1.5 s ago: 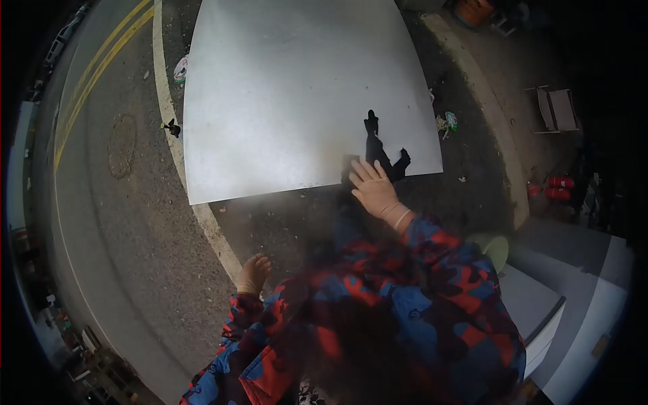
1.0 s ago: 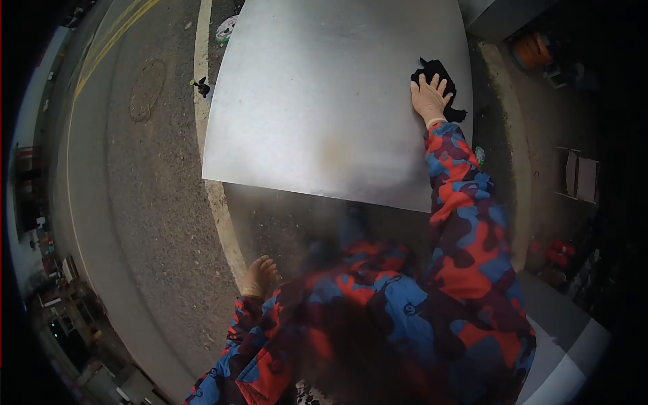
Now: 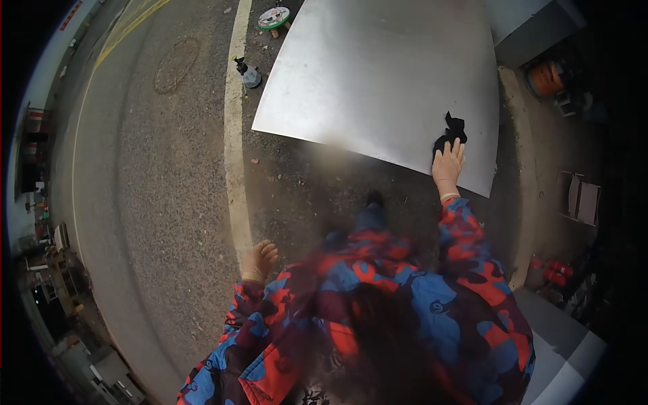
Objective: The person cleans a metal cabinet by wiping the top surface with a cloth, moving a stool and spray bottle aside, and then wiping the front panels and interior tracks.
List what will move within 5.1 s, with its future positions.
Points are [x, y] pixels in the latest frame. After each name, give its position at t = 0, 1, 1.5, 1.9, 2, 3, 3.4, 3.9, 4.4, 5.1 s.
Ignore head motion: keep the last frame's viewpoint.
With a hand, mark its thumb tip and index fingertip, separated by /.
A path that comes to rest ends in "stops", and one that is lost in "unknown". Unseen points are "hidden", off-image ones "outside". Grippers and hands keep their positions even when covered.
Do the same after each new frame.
black cloth: [452, 136] [283, 69] [283, 54] [279, 93] [282, 89] outside [324, 115] [355, 52] [420, 29] outside
left hand: [261, 245]/[269, 242] [204, 232]/[211, 228] [179, 197]/[188, 197] [158, 143]/[165, 137] [159, 140]/[166, 134] [190, 73]/[194, 73] [199, 67]/[205, 67] [200, 60]/[203, 61] [219, 46]/[221, 45] [222, 40]/[227, 44]
right hand: [436, 151]/[446, 140] [263, 87]/[273, 71] [272, 75]/[281, 61] [263, 115]/[277, 99] [265, 106]/[280, 91] [314, 7]/[330, 4] [307, 113]/[324, 120] [334, 45]/[351, 46] [406, 27]/[420, 28] outside

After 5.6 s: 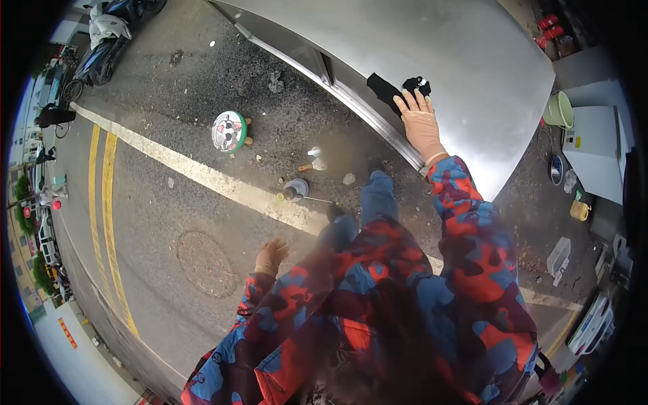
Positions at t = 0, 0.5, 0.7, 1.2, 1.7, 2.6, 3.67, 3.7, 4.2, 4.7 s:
black cloth: [395, 91] [458, 145] [403, 91] [397, 110] [427, 143] [460, 177] [440, 168] [441, 169] [383, 193] [313, 206]
left hand: [273, 238]/[279, 238] [273, 248]/[280, 246] [293, 255]/[296, 252] [314, 262]/[316, 259] [309, 264]/[315, 261] [260, 253]/[263, 251] [297, 198]/[299, 198] [295, 198]/[298, 198] [251, 167]/[257, 168] [254, 163]/[255, 158]
right hand: [409, 113]/[398, 97] [451, 164]/[448, 145] [407, 118]/[390, 104] [420, 140]/[409, 126] [442, 166]/[440, 154] [469, 200]/[465, 185] [435, 181]/[436, 174] [436, 182]/[437, 174] [389, 196]/[390, 186] [318, 202]/[319, 202]

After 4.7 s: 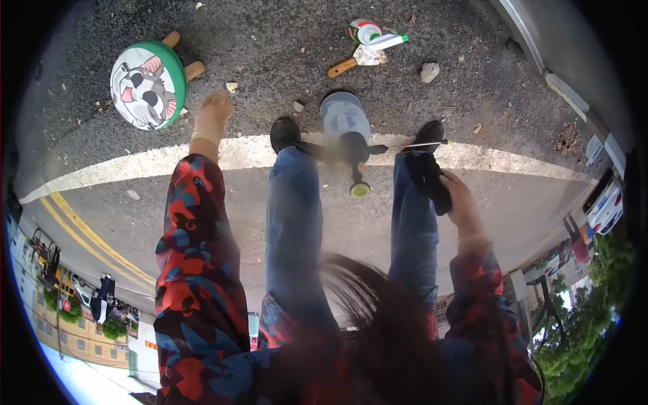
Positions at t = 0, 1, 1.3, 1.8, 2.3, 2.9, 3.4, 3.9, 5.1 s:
black cloth: [429, 181] [475, 87] [471, 45] [468, 104] [463, 133] [535, 52] hidden hidden outside
pump sprayer with long wand: [347, 132] [437, 72] [440, 51] stops
small green stool with cartoon cat seat: [148, 85] [148, 85] [148, 85] [147, 85] [162, 103] [322, 233] [380, 136] [380, 136] hidden
left hand: [233, 111]/[230, 98] [433, 88]/[417, 88] [378, 57]/[375, 54] [171, 113]/[178, 103] [171, 143]/[171, 137] [296, 241]/[294, 232] [332, 190]/[330, 183] [315, 157]/[313, 154] [254, 35]/[249, 33]
right hand: [443, 176]/[436, 167] [481, 74]/[475, 73] [477, 38]/[468, 38] [489, 102]/[473, 97] [478, 127]/[470, 123] [552, 43]/[538, 37] unknown

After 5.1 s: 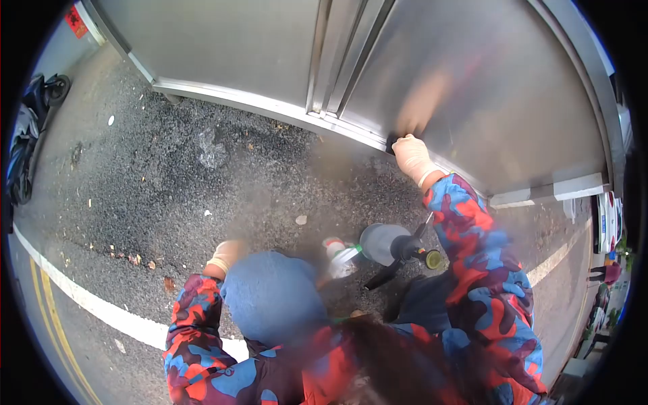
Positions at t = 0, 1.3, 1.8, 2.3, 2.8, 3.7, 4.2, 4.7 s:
black cloth: [395, 142] outside outside outside outside outside outside outside
left hand: [247, 253]/[244, 250] [285, 215]/[287, 198] [286, 223]/[287, 206] [281, 229]/[282, 216] [276, 233]/[278, 223] stops
right hand: [403, 155]/[400, 153] outside outside [274, 8]/outside outside outside outside outside

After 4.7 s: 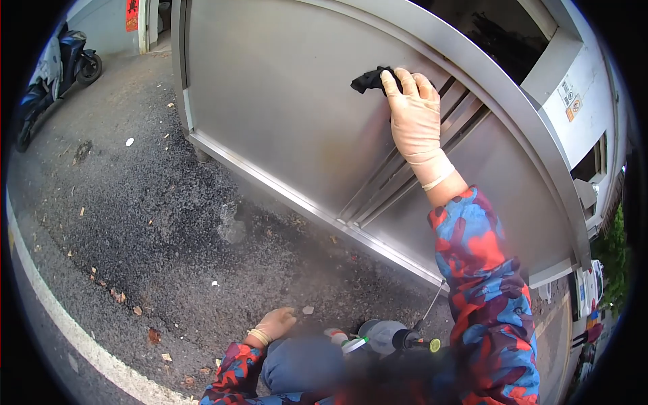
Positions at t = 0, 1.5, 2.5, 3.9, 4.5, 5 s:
black cloth: [376, 80] [287, 151] [279, 186] [259, 175] [227, 155] [270, 179]
left hand: [294, 321]/[292, 310] [275, 328]/[273, 320] [268, 296]/[265, 282] [263, 182]/[256, 172] [238, 163]/[227, 158] [275, 186]/[265, 176]
right hand: [399, 93]/[393, 69] [300, 163]/[290, 155] [285, 202]/[280, 191] [418, 312]/[415, 305] [425, 318]/[422, 306] [425, 314]/[423, 303]

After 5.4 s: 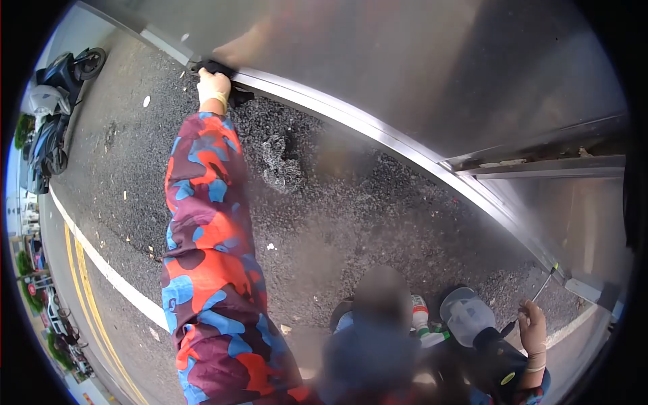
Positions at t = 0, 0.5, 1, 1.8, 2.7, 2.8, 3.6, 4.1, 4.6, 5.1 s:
black cloth: [218, 71] [266, 83] [426, 158] [451, 180] [471, 190] [475, 198] [532, 238] [515, 241] hidden hidden
left hand: [218, 73]/[206, 70] [273, 90]/[261, 87] [434, 179]/[429, 172] [445, 197]/[445, 190] [466, 203]/[464, 196] [472, 211]/[470, 203] [524, 246]/[523, 239] [521, 233]/[516, 224] unknown
right hand: [522, 316]/[525, 302] [533, 316]/[536, 303] [537, 343]/[542, 331] [543, 360]/[552, 346] [538, 372]/[548, 359] [538, 373]/[549, 359] [545, 391]/[559, 375] unknown

